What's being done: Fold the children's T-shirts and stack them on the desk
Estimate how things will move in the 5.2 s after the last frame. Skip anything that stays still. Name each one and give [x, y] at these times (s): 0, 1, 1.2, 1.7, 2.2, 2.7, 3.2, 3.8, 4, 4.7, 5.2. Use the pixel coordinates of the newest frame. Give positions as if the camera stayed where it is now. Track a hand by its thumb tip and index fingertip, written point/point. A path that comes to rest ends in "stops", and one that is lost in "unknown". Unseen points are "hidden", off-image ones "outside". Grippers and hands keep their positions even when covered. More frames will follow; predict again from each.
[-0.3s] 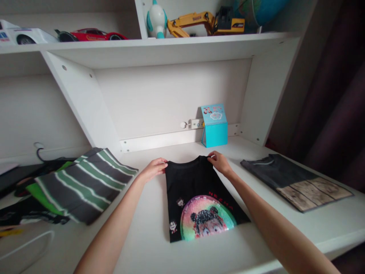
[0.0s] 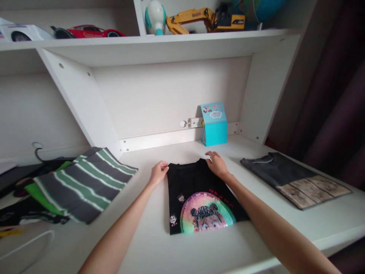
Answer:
black T-shirt with rainbow sequin print: [201, 197] [203, 199] [209, 201] [228, 198] [230, 193] [282, 159] [296, 175] [293, 174] [293, 172] [293, 176] [292, 180]
left hand: [168, 168]/[169, 166] [179, 195]/[180, 184] [187, 200]/[184, 182] [203, 200]/[196, 180] [212, 199]/[205, 177] [259, 164]/[247, 137] [286, 187]/[257, 159] [257, 163]/[252, 153] [257, 164]/[258, 150] [233, 174]/[230, 159] [115, 157]/[112, 152]
right hand: [207, 160]/[205, 156] [219, 185]/[221, 185] [224, 183]/[222, 178] [292, 166]/[292, 165] [249, 182]/[250, 180] [301, 142]/[297, 138] [310, 166]/[308, 165] [289, 152]/[294, 159] [295, 152]/[295, 151] unknown

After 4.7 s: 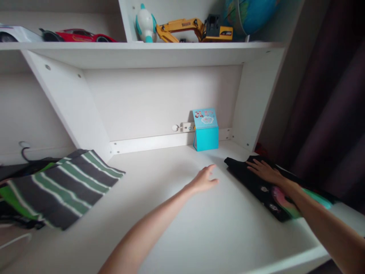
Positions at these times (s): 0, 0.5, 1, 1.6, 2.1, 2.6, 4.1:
green and gray striped T-shirt: [68, 187] [67, 188] [65, 187] [172, 219] [174, 183] [166, 201] [175, 207]
left hand: [218, 182]/[216, 166] [100, 161]/[98, 155] [98, 157]/[101, 155] [173, 190]/[193, 189] [147, 160]/[149, 158] [90, 150]/[93, 150] [148, 179]/[148, 171]

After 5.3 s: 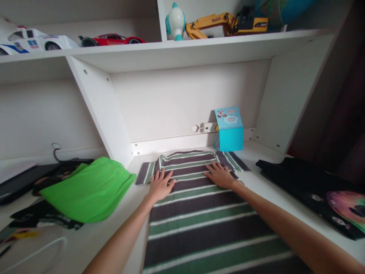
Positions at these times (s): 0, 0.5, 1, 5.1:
green and gray striped T-shirt: [202, 213] [205, 214] [201, 200] [222, 212]
left hand: [175, 180]/[172, 171] [171, 169]/[167, 171] [177, 166]/[171, 160] [179, 167]/[179, 160]
right hand: [206, 173]/[206, 163] [214, 168]/[217, 167] [211, 161]/[211, 155] unknown

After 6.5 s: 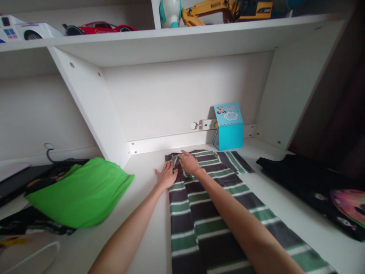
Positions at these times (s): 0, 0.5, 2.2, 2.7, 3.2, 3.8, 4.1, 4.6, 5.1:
green and gray striped T-shirt: [216, 209] [217, 212] hidden [222, 214] [208, 218] [207, 221] [208, 221] [204, 217] [198, 205]
right hand: [182, 160]/[180, 156] [196, 163]/[197, 159] unknown

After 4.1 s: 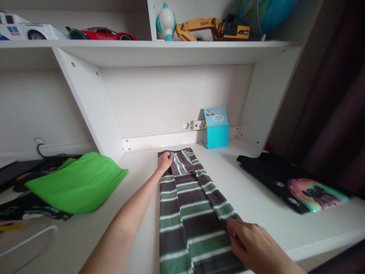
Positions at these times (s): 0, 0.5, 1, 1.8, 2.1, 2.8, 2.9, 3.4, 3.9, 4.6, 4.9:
green and gray striped T-shirt: [192, 205] [188, 202] [186, 195] [188, 206] [190, 208] [191, 216] [195, 198] [184, 185] stops
left hand: [172, 156]/[171, 158] [170, 160]/[167, 154] [182, 169]/[176, 159] [180, 164]/[176, 158] [180, 252]/[185, 215] [168, 264]/[188, 256] [167, 184]/[173, 181] [164, 166]/[164, 165] [161, 163]/[159, 164] stops
right hand: [236, 238]/[233, 241] [211, 202]/[212, 211] [182, 159]/[186, 152] [239, 270]/[224, 241] [234, 273]/[224, 241] unknown

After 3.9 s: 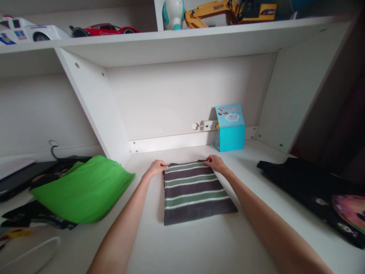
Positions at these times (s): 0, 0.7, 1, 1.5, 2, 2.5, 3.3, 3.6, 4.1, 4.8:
green and gray striped T-shirt: [195, 191] [195, 191] [195, 191] [191, 157] [203, 202] [222, 217] [221, 220] [224, 220] [256, 208] [359, 193]
left hand: [169, 168]/[167, 169] [167, 169]/[166, 168] [167, 169]/[165, 168] [161, 147]/[162, 139] [163, 165]/[168, 159] [188, 207]/[195, 196] [188, 214]/[184, 192] [198, 224]/[193, 204] [233, 212]/[217, 179] [344, 201]/[302, 165]
right hand: [205, 163]/[205, 163] [205, 162]/[208, 164] [203, 163]/[203, 160] [209, 139]/[211, 140] [217, 184]/[205, 180] [240, 235]/[238, 231] [246, 204]/[245, 198] [246, 201]/[244, 200] [269, 183]/[266, 179] unknown

